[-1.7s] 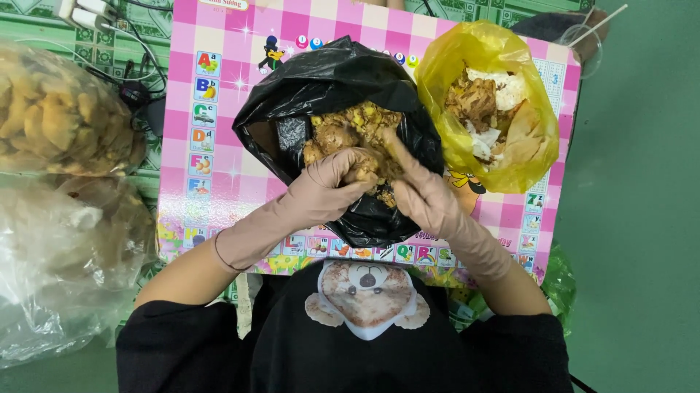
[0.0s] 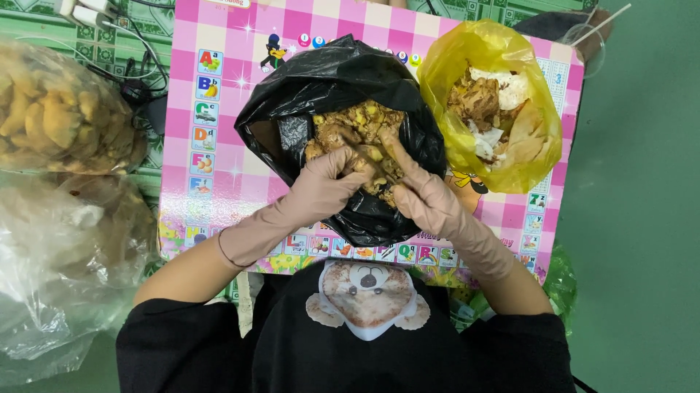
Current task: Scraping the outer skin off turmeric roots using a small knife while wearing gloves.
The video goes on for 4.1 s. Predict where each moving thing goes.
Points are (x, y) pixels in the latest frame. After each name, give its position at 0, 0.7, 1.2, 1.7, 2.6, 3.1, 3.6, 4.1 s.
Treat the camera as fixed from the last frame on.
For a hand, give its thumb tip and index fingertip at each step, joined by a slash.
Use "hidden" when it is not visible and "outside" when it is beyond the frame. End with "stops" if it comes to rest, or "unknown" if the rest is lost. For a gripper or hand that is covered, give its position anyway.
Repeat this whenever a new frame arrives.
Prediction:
small knife with yellow handle: (390, 169) (376, 165) (387, 156) (384, 169) (375, 194) (376, 194) (375, 186) (388, 154)
left hand: (367, 172)/(365, 177) (371, 177)/(354, 185) (354, 177)/(355, 188) (356, 167)/(360, 163) (360, 161)/(368, 165) (362, 168)/(371, 161) stops
right hand: (388, 192)/(390, 140) (390, 180)/(375, 152) (402, 175)/(383, 144) (388, 159)/(377, 149) (383, 203)/(379, 161) (382, 204)/(386, 158) (382, 198)/(382, 158) (405, 151)/(389, 124)

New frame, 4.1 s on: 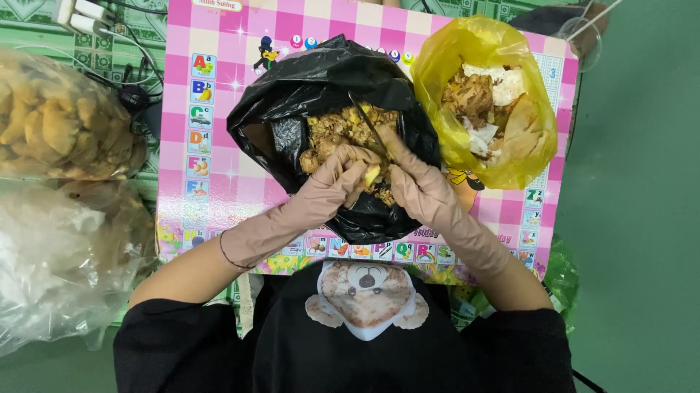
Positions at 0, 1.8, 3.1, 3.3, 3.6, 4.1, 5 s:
small knife with yellow handle: (386, 153) (385, 170) (389, 175) (391, 168) (386, 166) (369, 206) (370, 195)
knobby turmeric root piece: (365, 172) (362, 175) (364, 176) (365, 175) (368, 178) (355, 183) (361, 173)
left hand: (363, 164)/(371, 159) (363, 167)/(365, 158) (364, 184)/(371, 151) (358, 183)/(373, 145) (363, 191)/(377, 157) (349, 167)/(361, 168) (353, 158)/(374, 155)
right hand: (403, 151)/(387, 123) (393, 175)/(378, 145) (375, 193)/(369, 161) (378, 195)/(388, 131) (390, 199)/(386, 144) (375, 220)/(370, 165) (378, 204)/(371, 163)

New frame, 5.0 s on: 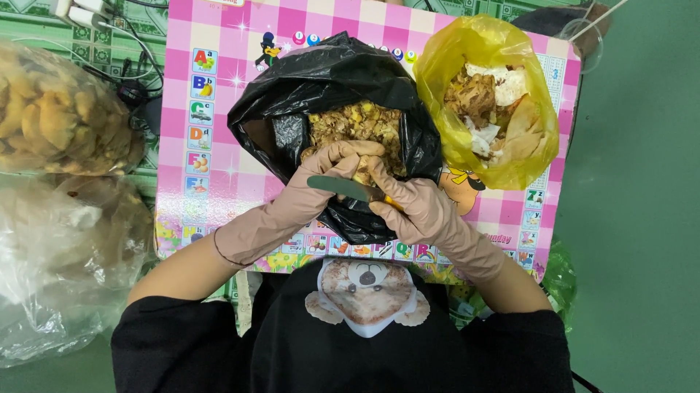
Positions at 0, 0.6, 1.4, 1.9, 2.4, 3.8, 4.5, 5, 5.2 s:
small knife with yellow handle: (371, 194) (367, 187) (371, 171) (379, 168) (387, 162) (374, 174) (394, 167) (379, 187) (379, 189)
knobby turmeric root piece: (362, 172) (360, 170) (358, 166) (362, 162) (357, 159) (362, 178) (361, 166) (364, 169) (366, 172)
left hand: (354, 157)/(375, 154) (349, 156)/(365, 157) (353, 156)/(368, 142) (357, 150)/(362, 143) (341, 151)/(368, 140) (360, 177)/(362, 167) (349, 153)/(370, 145) (335, 163)/(362, 158) (330, 162)/(366, 154)
right hand: (378, 204)/(372, 162) (362, 206)/(368, 184) (385, 181)/(372, 155) (396, 175)/(395, 206) (396, 195)/(391, 174) (376, 189)/(373, 156) (396, 177)/(385, 134) (376, 201)/(377, 146) (382, 207)/(376, 157)

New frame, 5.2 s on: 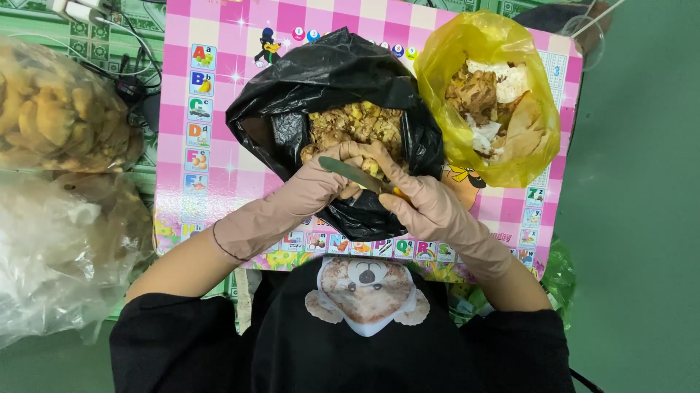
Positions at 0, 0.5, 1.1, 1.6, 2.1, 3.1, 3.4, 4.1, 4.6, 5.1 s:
small knife with yellow handle: (380, 187) (380, 171) (381, 184) (377, 182) (391, 154) (376, 176) (391, 162) (378, 186) (380, 173) (380, 183)
left hand: (330, 160)/(367, 151) (361, 178)/(354, 174) (348, 156)/(356, 160) (364, 188)/(368, 167) (354, 168)/(373, 153) (360, 179)/(361, 175) (347, 158)/(364, 142) (340, 159)/(363, 156) (355, 170)/(371, 147) (345, 176)/(365, 157)
right hand: (383, 205)/(377, 154) (382, 184)/(377, 156) (389, 198)/(385, 143) (369, 192)/(371, 157) (408, 163)/(378, 130) (389, 183)/(374, 151) (400, 175)/(388, 136) (374, 195)/(371, 148) (385, 184)/(380, 152) (382, 196)/(384, 150)

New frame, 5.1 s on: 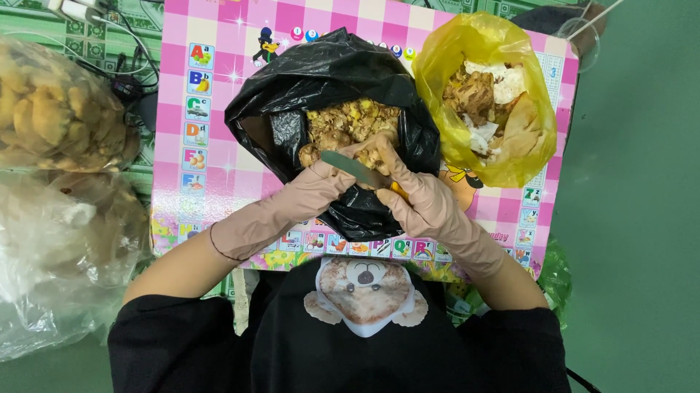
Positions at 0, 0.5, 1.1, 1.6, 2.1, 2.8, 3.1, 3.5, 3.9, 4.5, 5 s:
small knife with yellow handle: (380, 181) (375, 176) (375, 173) (377, 166) (383, 164) (385, 155) (390, 157) (377, 188) (377, 191) stops
knobby turmeric root piece: (365, 163) (360, 179) (361, 179) (363, 176) (365, 165) (356, 157) (354, 157) (353, 170) (356, 181) (376, 182) (366, 176)
left hand: (344, 174)/(364, 155) (354, 176)/(363, 179) (357, 174)/(362, 180) (366, 167)/(379, 165) (371, 175)/(381, 154) (356, 169)/(359, 128) (356, 170)/(359, 128) (355, 182)/(370, 141) (381, 194)/(380, 157) (365, 199)/(378, 171) (370, 201)/(365, 162)
right hand: (381, 194)/(384, 148) (369, 194)/(380, 150) (371, 186)/(371, 147) (378, 181)/(376, 148) (402, 173)/(378, 147) (400, 161)/(380, 138) (396, 174)/(390, 126) (373, 203)/(375, 152) (380, 204)/(380, 166) (387, 217)/(380, 177) (382, 214)/(383, 153)

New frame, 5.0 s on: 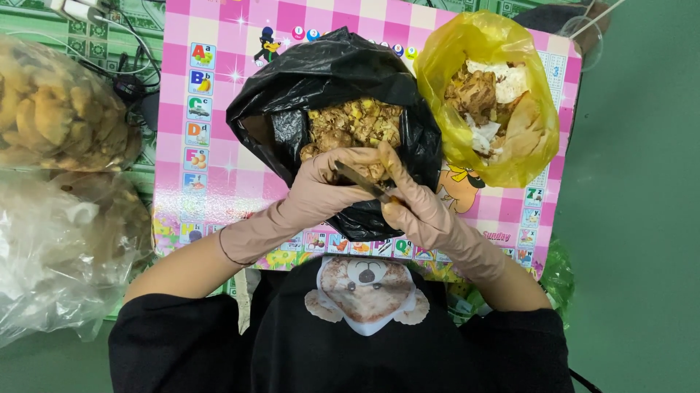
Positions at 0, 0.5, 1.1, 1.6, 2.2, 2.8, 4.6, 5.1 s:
small knife with yellow handle: (381, 194) (379, 200) (381, 202) (387, 181) (381, 190) (380, 162) (376, 170) (387, 154)
knobby turmeric root piece: (366, 175) (365, 180) (369, 180) (367, 177) (369, 172) (363, 166) (361, 169) (363, 158)
left hand: (371, 201)/(365, 161) (373, 195)/(369, 161) (367, 192)/(374, 171) (375, 189)/(369, 165) (369, 184)/(371, 155) (372, 180)/(367, 153) (358, 175)/(366, 161) (355, 165)/(370, 138)
right hand: (383, 214)/(383, 152) (382, 221)/(377, 155) (383, 228)/(387, 165) (392, 192)/(382, 154) (386, 204)/(383, 157) (389, 178)/(383, 147) (385, 178)/(380, 156) (404, 159)/(386, 133)

